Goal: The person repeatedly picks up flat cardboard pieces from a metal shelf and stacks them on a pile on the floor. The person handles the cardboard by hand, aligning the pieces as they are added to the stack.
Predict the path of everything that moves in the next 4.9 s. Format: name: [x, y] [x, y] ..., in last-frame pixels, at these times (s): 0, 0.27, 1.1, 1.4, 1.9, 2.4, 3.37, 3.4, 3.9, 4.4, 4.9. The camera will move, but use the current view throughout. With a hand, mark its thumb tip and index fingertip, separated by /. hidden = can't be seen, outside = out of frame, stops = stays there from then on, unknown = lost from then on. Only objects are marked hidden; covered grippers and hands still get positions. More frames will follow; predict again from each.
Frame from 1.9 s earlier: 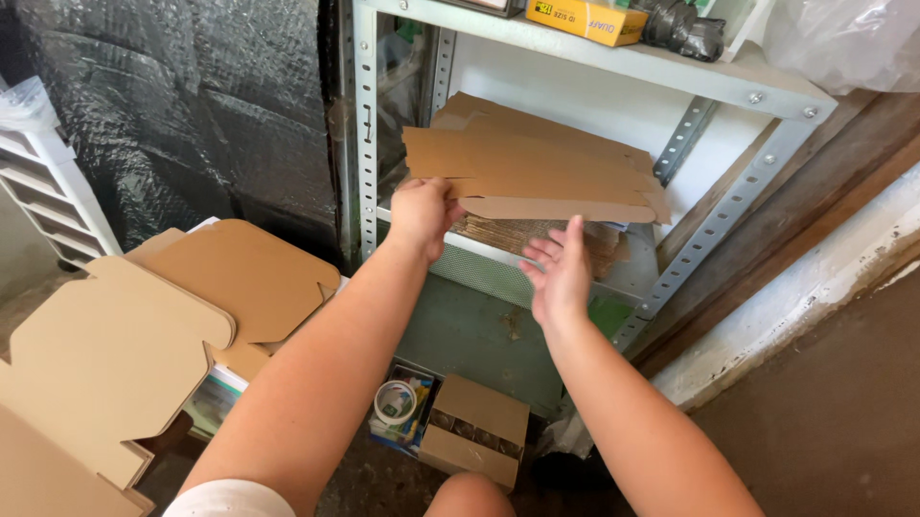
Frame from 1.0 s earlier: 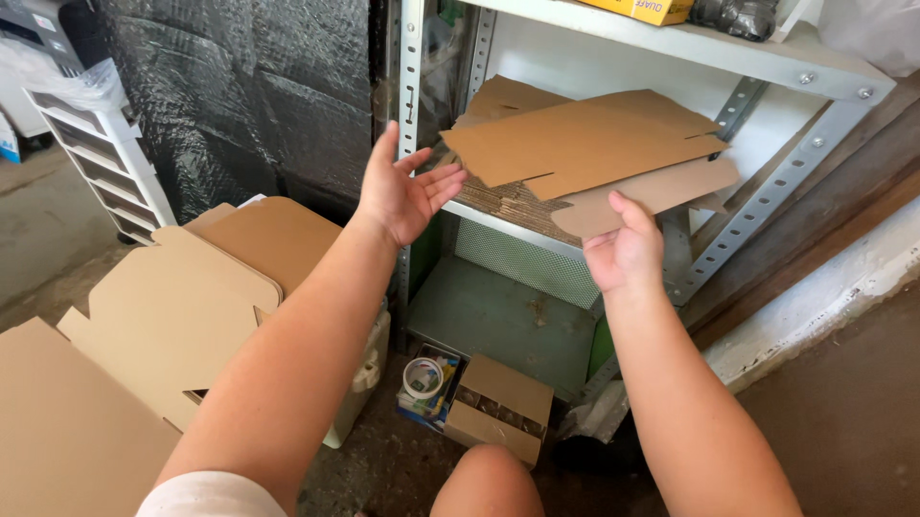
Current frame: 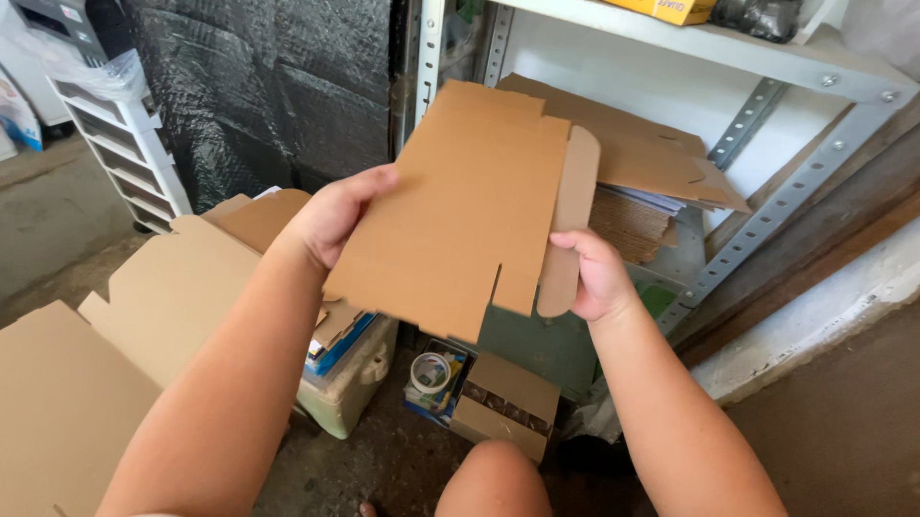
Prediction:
die-cut brown cardboard box blank: [463, 208] [400, 252] [153, 343] [122, 334] [105, 326] [123, 355] [141, 364] [141, 364] [156, 347] stops
left hand: [405, 172]/[428, 173] [351, 263]/[351, 226] [208, 388]/[116, 363] [215, 378]/[136, 344] outside outside [74, 484]/[59, 469] [73, 482]/[64, 465] [102, 472]/[89, 453] [90, 479]/[83, 470] [128, 423]/[99, 425]
right hand: [547, 238]/[544, 220] [496, 280]/[498, 242] [257, 358]/[257, 314] [243, 358]/[248, 316] [266, 273]/[256, 243] [263, 266]/[255, 243] [273, 283]/[273, 263] [273, 283]/[273, 264] [268, 284]/[267, 268] [274, 286]/[269, 272] [449, 236]/[448, 230]

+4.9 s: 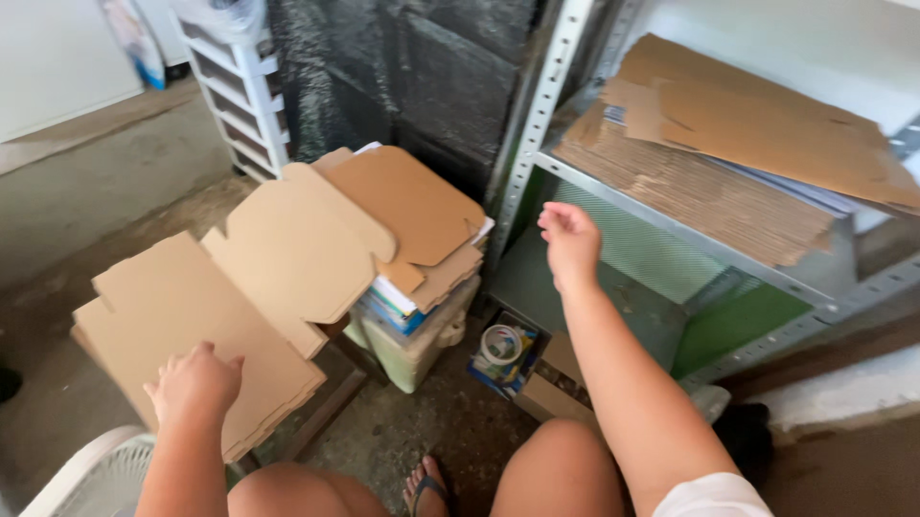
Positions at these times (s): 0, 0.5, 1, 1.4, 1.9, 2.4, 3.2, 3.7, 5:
die-cut brown cardboard box blank: [755, 122] [755, 122] [755, 122] [754, 126] [751, 138] [642, 199] [441, 248] [313, 255] [252, 305]
left hand: [235, 356]/[210, 353] [608, 176]/[605, 174] [669, 122]/[654, 141] [655, 135]/[654, 148] [650, 148]/[640, 154] [548, 141]/[574, 153] [358, 252]/[378, 247] [263, 281]/[275, 273] [122, 373]/[102, 354]
right hand: [548, 212]/[547, 205] [817, 186]/[791, 188] [791, 164]/[774, 180] [775, 165]/[768, 178] [769, 171]/[776, 182] [742, 215]/[730, 210] [523, 295]/[535, 237] [348, 324]/[332, 317] [365, 275]/[395, 236]

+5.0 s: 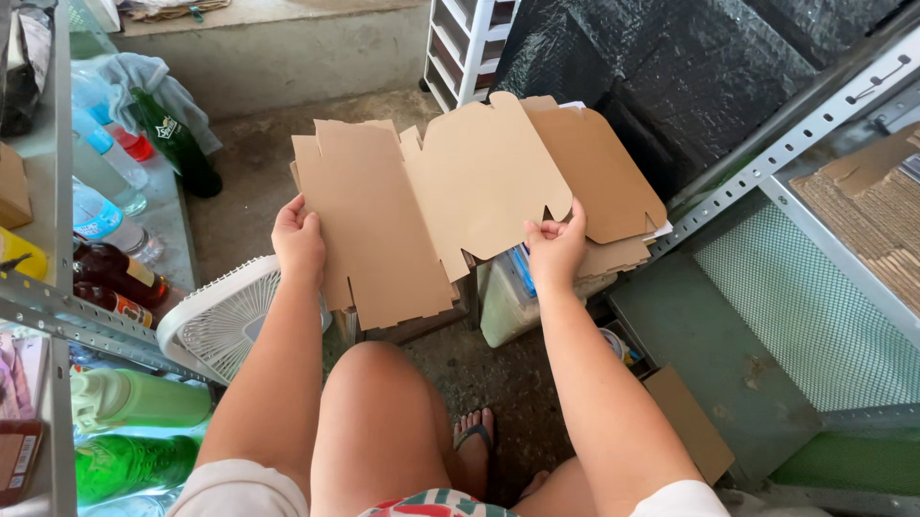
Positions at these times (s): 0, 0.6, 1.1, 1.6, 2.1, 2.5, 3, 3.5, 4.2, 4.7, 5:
die-cut brown cardboard box blank: [428, 208] [431, 204] [427, 203] [440, 209] [629, 234] stops
left hand: [313, 218]/[305, 197] [335, 225]/[306, 211] [337, 227]/[304, 211] [362, 224]/[330, 202] [499, 200]/[480, 175] [734, 202]/[756, 171] outside outside outside outside [918, 259]/outside
right hand: [531, 225]/[575, 201] [528, 226]/[541, 207] [530, 228]/[538, 213] [536, 238]/[551, 220] [717, 257]/[725, 250] outside outside outside outside outside outside

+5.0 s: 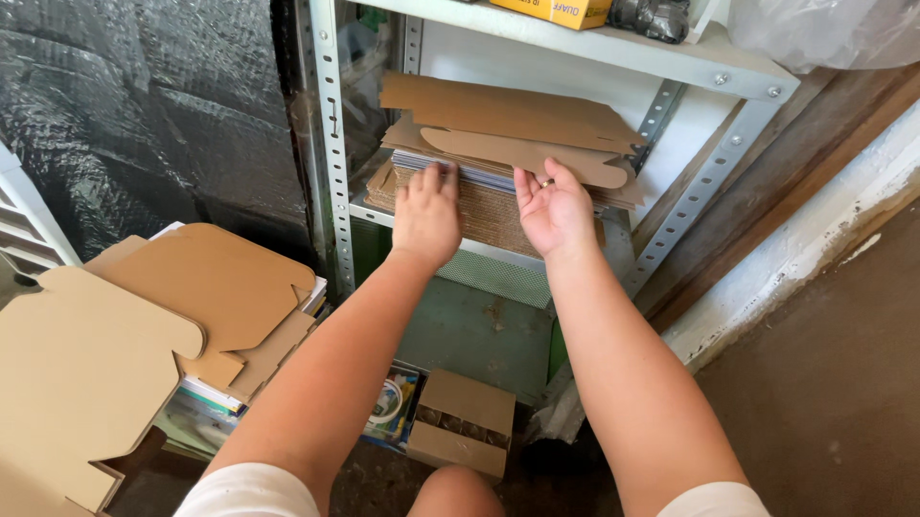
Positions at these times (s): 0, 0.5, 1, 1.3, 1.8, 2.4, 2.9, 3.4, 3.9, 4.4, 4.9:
die-cut brown cardboard box blank: [510, 122] [441, 170] [336, 265] [268, 311] [184, 345] [117, 379] outside outside [15, 455] [19, 456] [19, 446]
left hand: [450, 208]/[452, 169] [296, 148]/[350, 166] [264, 284]/[281, 240] [185, 341]/[200, 284] [168, 397]/[82, 351] [198, 405]/[199, 398] outside outside outside outside outside
right hand: [549, 160]/[545, 160] [540, 189]/[528, 191] [442, 266]/[442, 231] [388, 307]/[390, 264] [276, 363]/[282, 313] [249, 382]/[253, 335] [218, 314]/[235, 289] [147, 318]/[134, 293] [174, 341]/[163, 303] [184, 353]/[179, 319] [184, 354]/[176, 319]

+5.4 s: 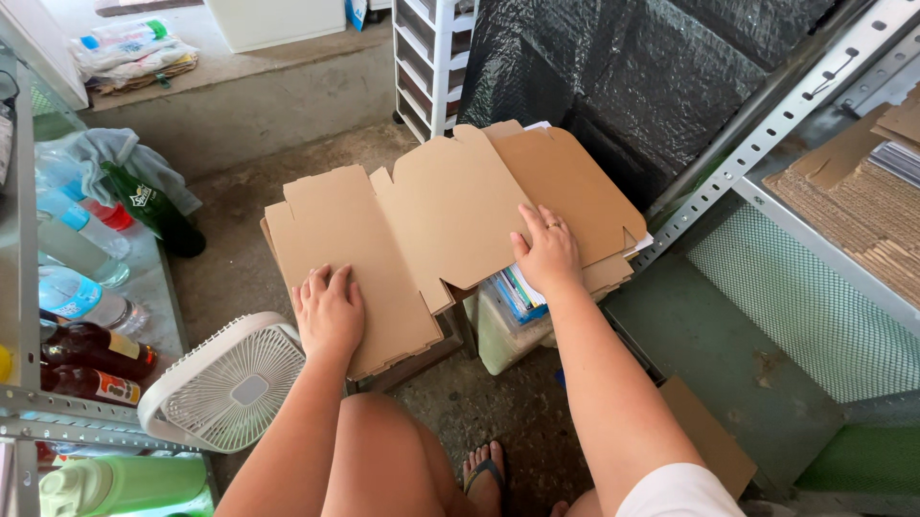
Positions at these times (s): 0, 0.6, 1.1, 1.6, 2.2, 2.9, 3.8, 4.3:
die-cut brown cardboard box blank: [903, 122] [903, 122] [903, 122] [903, 122] [903, 122] [903, 122] [903, 122] outside
left hand: [354, 287]/[348, 271] [355, 287]/[347, 271] [354, 286]/[347, 270] [355, 285]/[348, 269] [355, 284]/[348, 269] [365, 279]/[362, 267] [812, 187]/[826, 170] outside/[892, 145]
right hand: [515, 236]/[522, 206] [514, 236]/[522, 206] [513, 235]/[520, 205] [513, 234]/[521, 205] [513, 234]/[520, 205] [644, 248]/[651, 230] outside outside

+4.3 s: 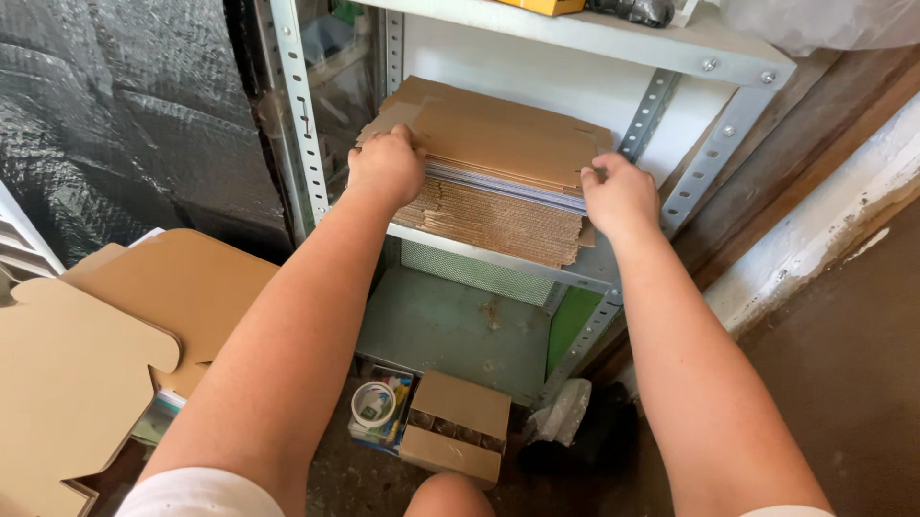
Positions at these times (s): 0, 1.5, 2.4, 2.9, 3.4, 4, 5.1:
die-cut brown cardboard box blank: [492, 134] [483, 162] [369, 317] [126, 376] [9, 280] [72, 336] outside
left hand: [421, 152]/[405, 148] [457, 185]/[453, 187] [256, 323]/[273, 314] [33, 466]/[35, 453] outside outside outside
right hand: [583, 174]/[592, 168] [607, 183]/[613, 170] [487, 244]/[468, 238] [358, 266]/[358, 262] [117, 214]/[77, 278] [108, 333]/[95, 307] [89, 323]/[80, 290]

